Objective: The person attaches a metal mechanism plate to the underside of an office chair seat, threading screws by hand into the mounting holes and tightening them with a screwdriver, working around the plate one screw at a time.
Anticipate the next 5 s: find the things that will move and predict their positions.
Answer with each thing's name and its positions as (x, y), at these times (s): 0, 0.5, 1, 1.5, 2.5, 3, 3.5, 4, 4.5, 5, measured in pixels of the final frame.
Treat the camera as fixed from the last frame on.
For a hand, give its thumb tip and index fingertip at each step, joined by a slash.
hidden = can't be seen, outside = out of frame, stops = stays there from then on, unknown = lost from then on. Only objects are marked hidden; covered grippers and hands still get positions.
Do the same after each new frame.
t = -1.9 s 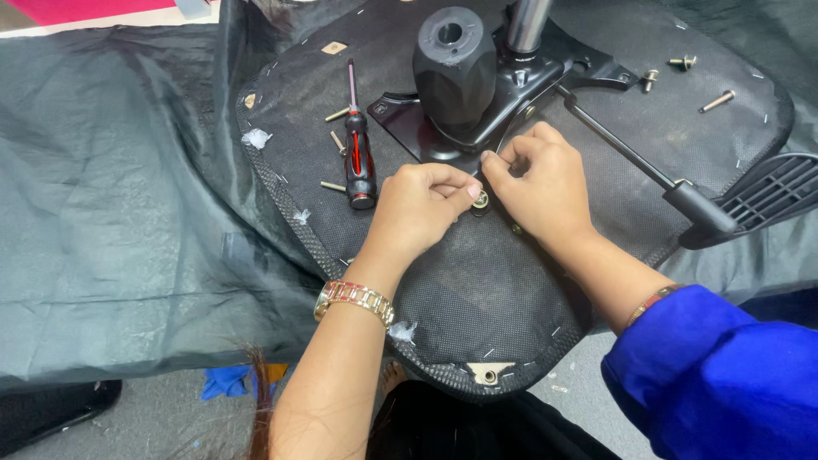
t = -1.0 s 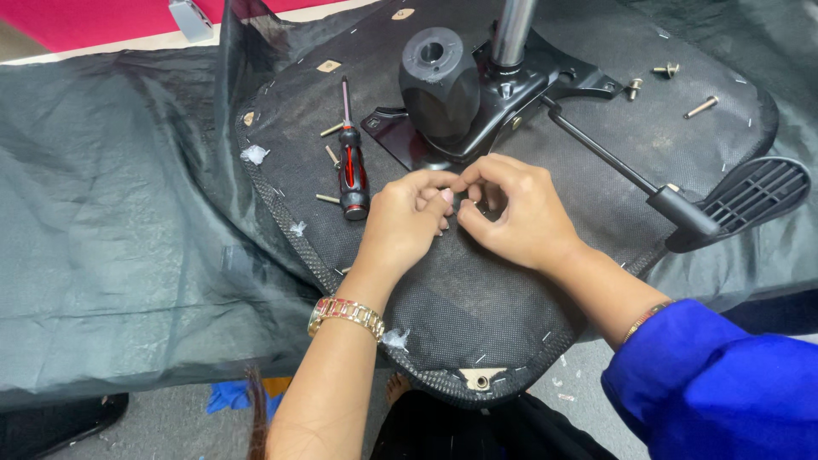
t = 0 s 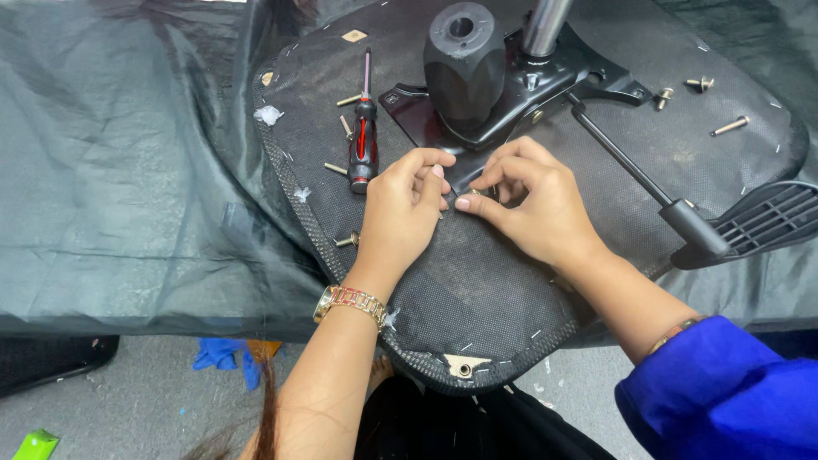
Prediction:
red and black screwdriver: (366, 128) (366, 128) (366, 128) (366, 128) (373, 135) (355, 84) (348, 58) outside (617, 82) (554, 69)
brass screw with washer: (473, 194) (473, 204) (472, 207) (465, 210) (464, 212) (464, 212) (464, 212) (463, 207) (462, 192) (457, 190)
left hand: (441, 168)/(450, 161) (439, 170)/(448, 165) (439, 174)/(447, 166) (439, 185)/(448, 180) (386, 172)/(361, 174) (345, 97)/(350, 140) (298, 49)/(298, 105) (467, 214)/(447, 164) (481, 201)/(469, 183) (475, 197)/(465, 182)
right hand: (462, 204)/(477, 189) (478, 202)/(476, 188) (478, 208)/(470, 189) (474, 206)/(473, 188) (478, 185)/(481, 187) (431, 159)/(431, 98) (347, 94)/(329, 26) outside (563, 98)/(634, 38) (496, 90)/(558, 31)

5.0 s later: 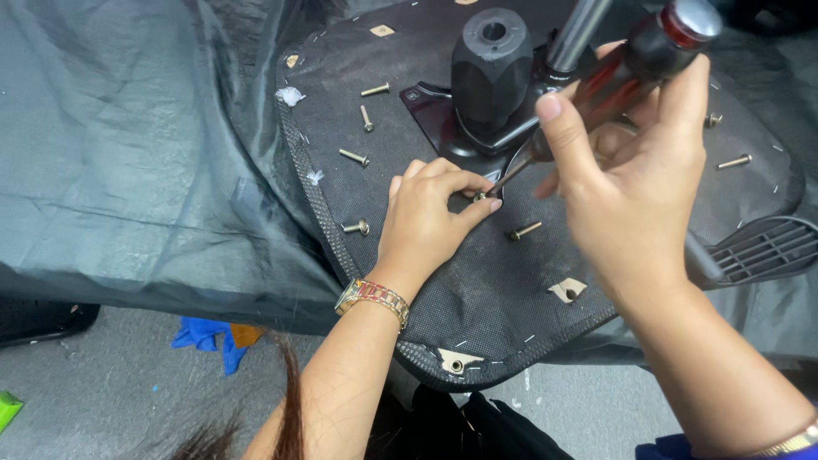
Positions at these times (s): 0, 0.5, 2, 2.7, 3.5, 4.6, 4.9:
red and black screwdriver: (603, 92) (545, 90) (542, 99) (561, 86) (550, 93) (568, 89) (582, 86)
brass screw with washer: (482, 198) (488, 203) (488, 208) (494, 211) (477, 205) (493, 209) (493, 209)
left hand: (497, 206)/(488, 190) (499, 213)/(491, 194) (501, 222)/(493, 193) (509, 217)/(487, 208) (497, 215)/(481, 204) (470, 203)/(488, 158) (574, 143)/(615, 22)
right hand: (547, 106)/(618, 56) (516, 85)/outside (519, 85)/(531, 18) (578, 70)/outside (542, 76)/(559, 10) (580, 90)/(573, 0) (574, 94)/(598, 37)

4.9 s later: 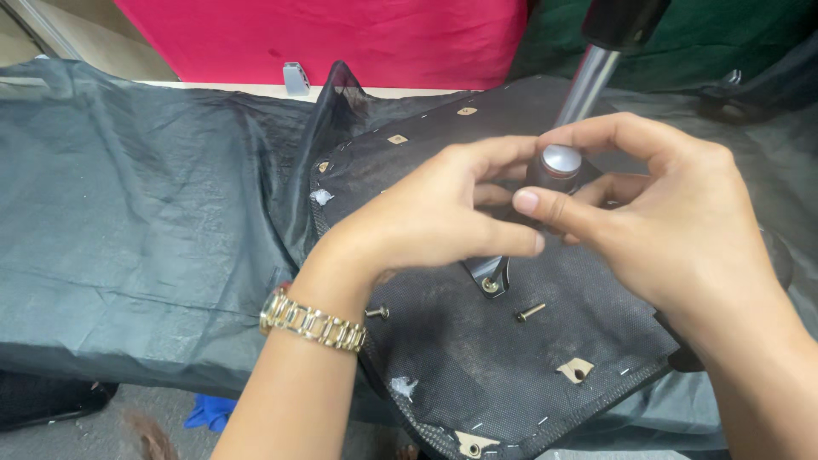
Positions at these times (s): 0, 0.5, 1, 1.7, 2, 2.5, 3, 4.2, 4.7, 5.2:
red and black screwdriver: (543, 192) (513, 195) (513, 200) (523, 196) (506, 196) (513, 199) (501, 199) (495, 205) (505, 210) (493, 210)
left hand: (536, 238)/(560, 149) (540, 180)/(550, 115) (538, 188)/(544, 110) (546, 187)/(562, 118) (522, 184)/(537, 106) (512, 160)/(521, 98) (443, 35)/(485, 58) (489, 73)/(531, 131) (484, 175)/(504, 130) (495, 179)/(486, 143)
right hand: (537, 199)/(551, 157) (521, 150)/(545, 131) (525, 150)/(515, 129) (519, 155)/(550, 134) (511, 150)/(492, 130) (500, 119)/(497, 119) (499, 119)/(509, 135) (490, 164)/(494, 144) (498, 165)/(502, 137) (487, 154)/(484, 128)

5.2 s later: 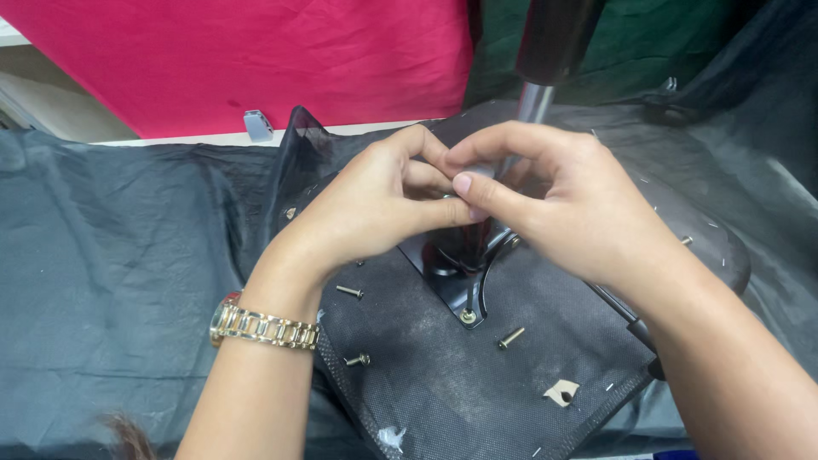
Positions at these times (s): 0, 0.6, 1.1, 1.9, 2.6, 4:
red and black screwdriver: (472, 239) (478, 237) stops
left hand: (469, 208)/(456, 172) (481, 214)/(477, 160) (490, 212)/(485, 148) (500, 206)/(478, 122) (496, 217)/(483, 140) (500, 203)/(488, 144)
right hand: (458, 186)/(453, 159) (465, 188)/(469, 162) (468, 179)/(480, 164) (480, 160)/(481, 158) (469, 178)/(489, 169) (467, 169)/(472, 153)

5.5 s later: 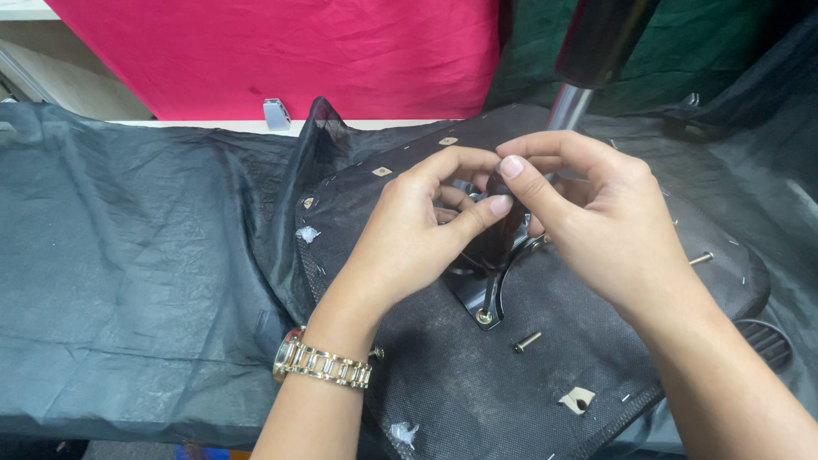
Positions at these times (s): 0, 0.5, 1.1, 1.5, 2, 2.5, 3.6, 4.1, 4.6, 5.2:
left hand: (514, 211)/(501, 170) (518, 209)/(502, 168) (514, 218)/(488, 183) (502, 206)/(479, 153) (496, 206)/(478, 141) (515, 215)/(493, 168) (508, 214)/(491, 146) (516, 229)/(500, 146) (516, 223)/(491, 146) (515, 220)/(500, 154)
right hand: (503, 172)/(501, 157) (498, 176)/(506, 157) (491, 185)/(506, 169) (501, 175)/(507, 164) (500, 173)/(499, 153) (496, 176)/(507, 169) (492, 182)/(507, 169) (485, 184)/(515, 178) (497, 178)/(509, 172) (507, 158)/(501, 161)

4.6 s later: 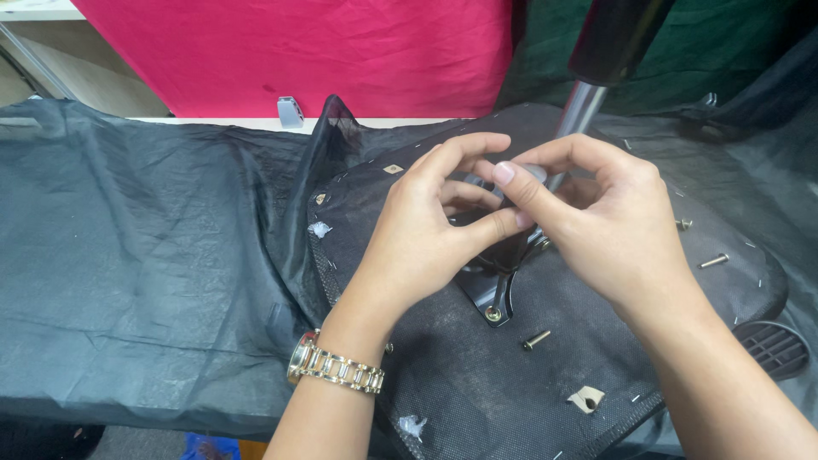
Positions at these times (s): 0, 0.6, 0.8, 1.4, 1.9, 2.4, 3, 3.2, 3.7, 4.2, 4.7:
red and black screwdriver: (513, 239) (511, 235) (511, 243) (507, 241) (506, 239) (510, 235) (513, 235) (516, 237) (520, 239) (531, 236) (531, 235)
left hand: (525, 222)/(501, 145) (524, 219)/(510, 154) (533, 226)/(515, 151) (528, 226)/(505, 149) (522, 218)/(499, 138) (522, 213)/(501, 128) (527, 214)/(502, 144) (538, 222)/(521, 160) (540, 216)/(520, 152) (557, 222)/(535, 167) (557, 220)/(549, 209)
right hand: (507, 178)/(518, 172) (517, 158)/(510, 160) (500, 180)/(519, 181) (501, 181)/(520, 179) (505, 176)/(513, 171) (507, 178)/(511, 165) (517, 173)/(507, 157) (520, 172)/(524, 159) (523, 179)/(511, 155) (534, 179)/(547, 151) (542, 181)/(519, 152)

